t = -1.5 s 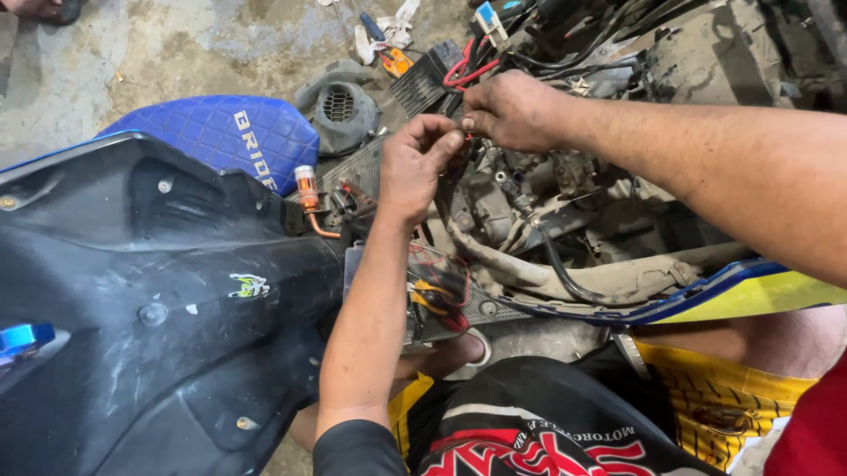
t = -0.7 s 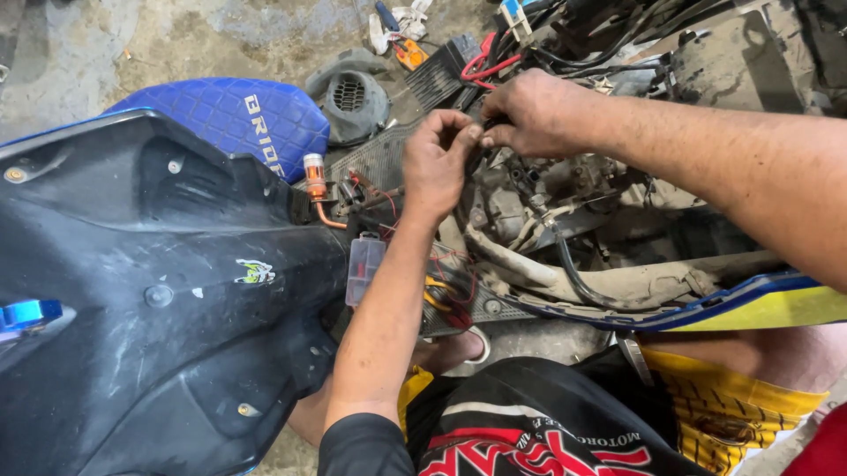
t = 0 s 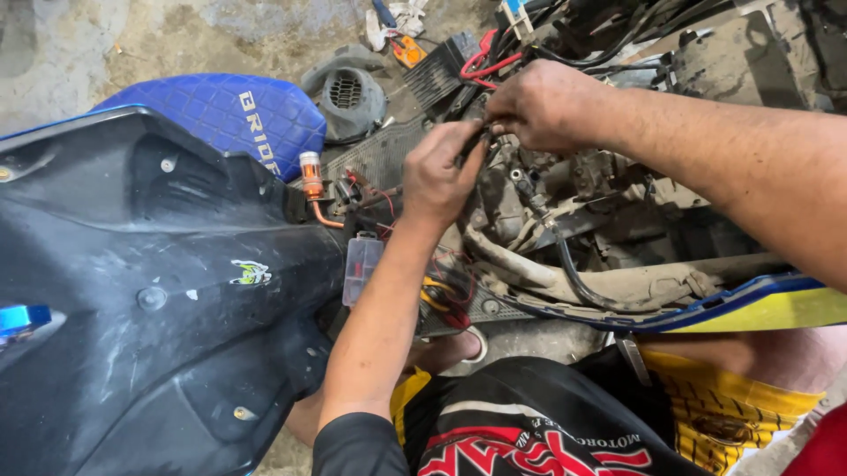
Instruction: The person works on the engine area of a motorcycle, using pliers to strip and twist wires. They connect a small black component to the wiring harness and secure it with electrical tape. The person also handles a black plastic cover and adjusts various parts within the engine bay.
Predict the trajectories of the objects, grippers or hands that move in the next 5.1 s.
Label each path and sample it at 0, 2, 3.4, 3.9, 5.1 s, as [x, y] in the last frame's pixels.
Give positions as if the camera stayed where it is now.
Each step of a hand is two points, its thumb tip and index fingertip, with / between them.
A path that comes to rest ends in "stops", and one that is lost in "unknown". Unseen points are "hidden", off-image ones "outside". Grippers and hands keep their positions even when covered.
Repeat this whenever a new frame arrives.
roll of black electrical tape: hidden hidden [596, 401] [554, 106] [466, 95]
black wiring harness with small connector: [486, 128] hidden [488, 154] [485, 125] [469, 116]
left hand: [481, 140]/[478, 122] [408, 295]/[409, 290] [417, 232]/[433, 215] [474, 149]/[476, 127] [463, 125]/[455, 119]
right hand: [496, 131]/[511, 125] [763, 472]/[708, 405] [598, 448]/[594, 429] [567, 142]/[560, 116] [476, 93]/[497, 85]

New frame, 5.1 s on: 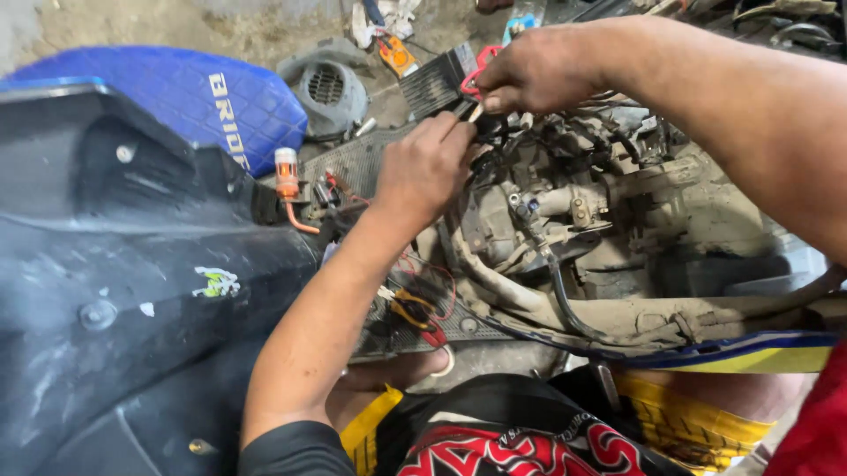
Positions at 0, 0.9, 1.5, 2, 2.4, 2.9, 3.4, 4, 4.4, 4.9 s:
roll of black electrical tape: [478, 111] [479, 103] [480, 98] [476, 109] [488, 115] [478, 127] [468, 138] [476, 129] [481, 123] [503, 76]
black wiring harness with small connector: [482, 135] [477, 120] [485, 131] [478, 125] [472, 114] hidden hidden hidden hidden hidden
left hand: [476, 143]/[468, 136] [476, 109]/[480, 106] [469, 119]/[463, 134] [467, 107]/[472, 100] [468, 99]/[474, 102] [477, 112]/[521, 97] [469, 91]/[457, 111] [479, 98]/[495, 96] [480, 91]/[469, 101] [492, 95]/[523, 90]
right hand: [489, 110]/[510, 105] [497, 105]/[473, 91] [495, 100]/[503, 110] [512, 145]/[473, 112] [489, 129]/[483, 84] [481, 128]/[480, 118] [500, 158]/[483, 141] [502, 87]/[484, 93] [520, 153]/[466, 136] [523, 93]/[506, 85]

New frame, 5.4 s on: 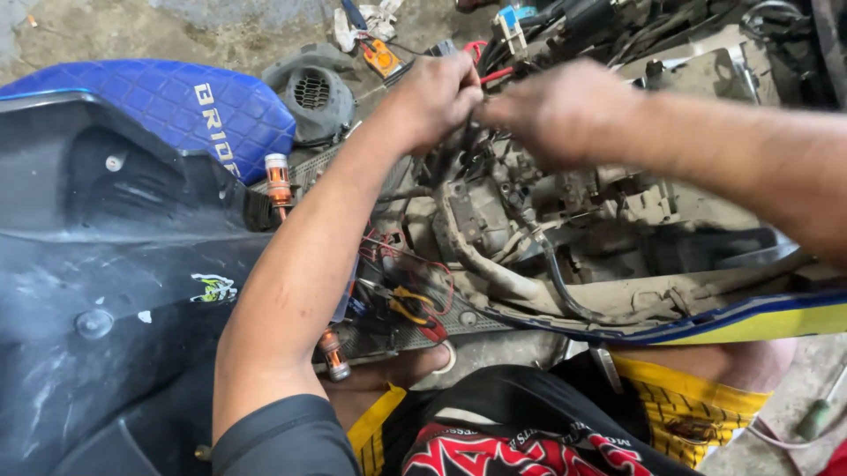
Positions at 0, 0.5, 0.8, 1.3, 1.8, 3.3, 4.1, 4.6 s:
roll of black electrical tape: [486, 99] [485, 128] [504, 102] [504, 97] [521, 96] hidden hidden hidden
black wiring harness with small connector: hidden [480, 105] [485, 113] [497, 109] [492, 112] [509, 103] [526, 100] [537, 100]
left hand: [475, 95]/[473, 96] [468, 108]/[468, 127] [470, 108]/[472, 112] [484, 104]/[481, 96] [472, 109]/[472, 111] [506, 101]/[509, 97] [511, 99]/[508, 106] [531, 116]/[525, 121]
right hand: [534, 132]/[493, 125] [531, 164]/[491, 134] [495, 115]/[548, 117] [539, 68]/[507, 33] [520, 135]/[514, 97] [564, 102]/[505, 72] [540, 146]/[528, 93] [537, 130]/[558, 96]

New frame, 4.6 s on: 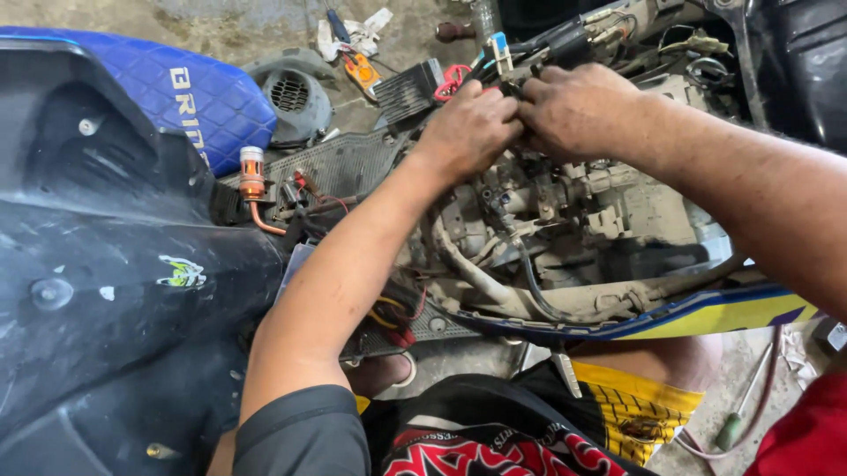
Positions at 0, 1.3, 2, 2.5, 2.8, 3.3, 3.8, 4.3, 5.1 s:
roll of black electrical tape: hidden [528, 399] [374, 339] [374, 339] hidden hidden hidden hidden hidden
black wiring harness with small connector: [521, 116] [507, 146] [481, 151] [481, 151] [449, 158] [458, 167] [488, 167] [484, 159] [482, 159]
left hand: [514, 131]/[508, 135] [456, 137]/[491, 128] [352, 259]/[352, 247] [423, 182]/[419, 161] [437, 172]/[437, 149] [454, 181]/[448, 156] [481, 184]/[474, 162] [466, 176]/[472, 159] [468, 174]/[470, 165]
right hand: [519, 145]/[537, 117] [506, 420]/[487, 366] [415, 413]/[399, 371] [556, 230]/[545, 221] [461, 155]/[446, 154] [469, 170]/[461, 158] [504, 184]/[489, 166] [516, 184]/[520, 174] [508, 212]/[520, 190]

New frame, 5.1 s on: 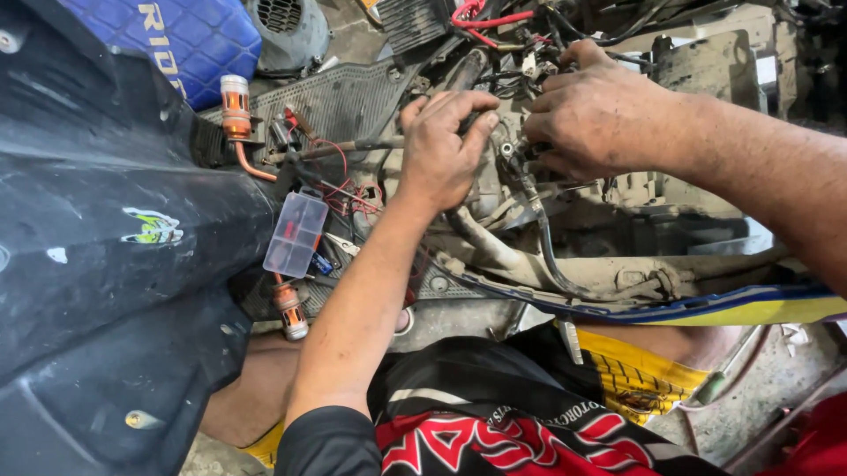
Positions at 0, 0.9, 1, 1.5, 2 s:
black wiring harness with small connector: [513, 100] [518, 103] [519, 103] [521, 104] [530, 95]
left hand: [495, 118]/[499, 107] [497, 118]/[498, 108] [499, 119]/[501, 109] [498, 118]/[501, 110] [507, 131]/[510, 116]
right hand: [536, 167]/[553, 141] [540, 151]/[554, 143] [539, 154]/[551, 147] [545, 158]/[546, 154] [591, 169]/[556, 79]

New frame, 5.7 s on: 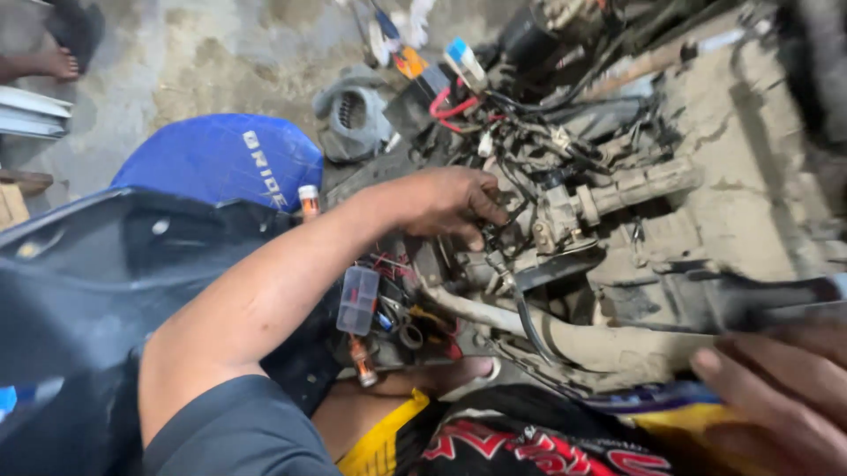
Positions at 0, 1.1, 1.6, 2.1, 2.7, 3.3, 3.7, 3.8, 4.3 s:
left hand: [478, 248]/[507, 222] outside outside outside [373, 240]/[372, 253] [399, 208]/[415, 219] [418, 187]/[419, 198] [421, 180]/[419, 196] [424, 186]/[419, 193]
right hand: [719, 433]/[703, 356] outside unknown

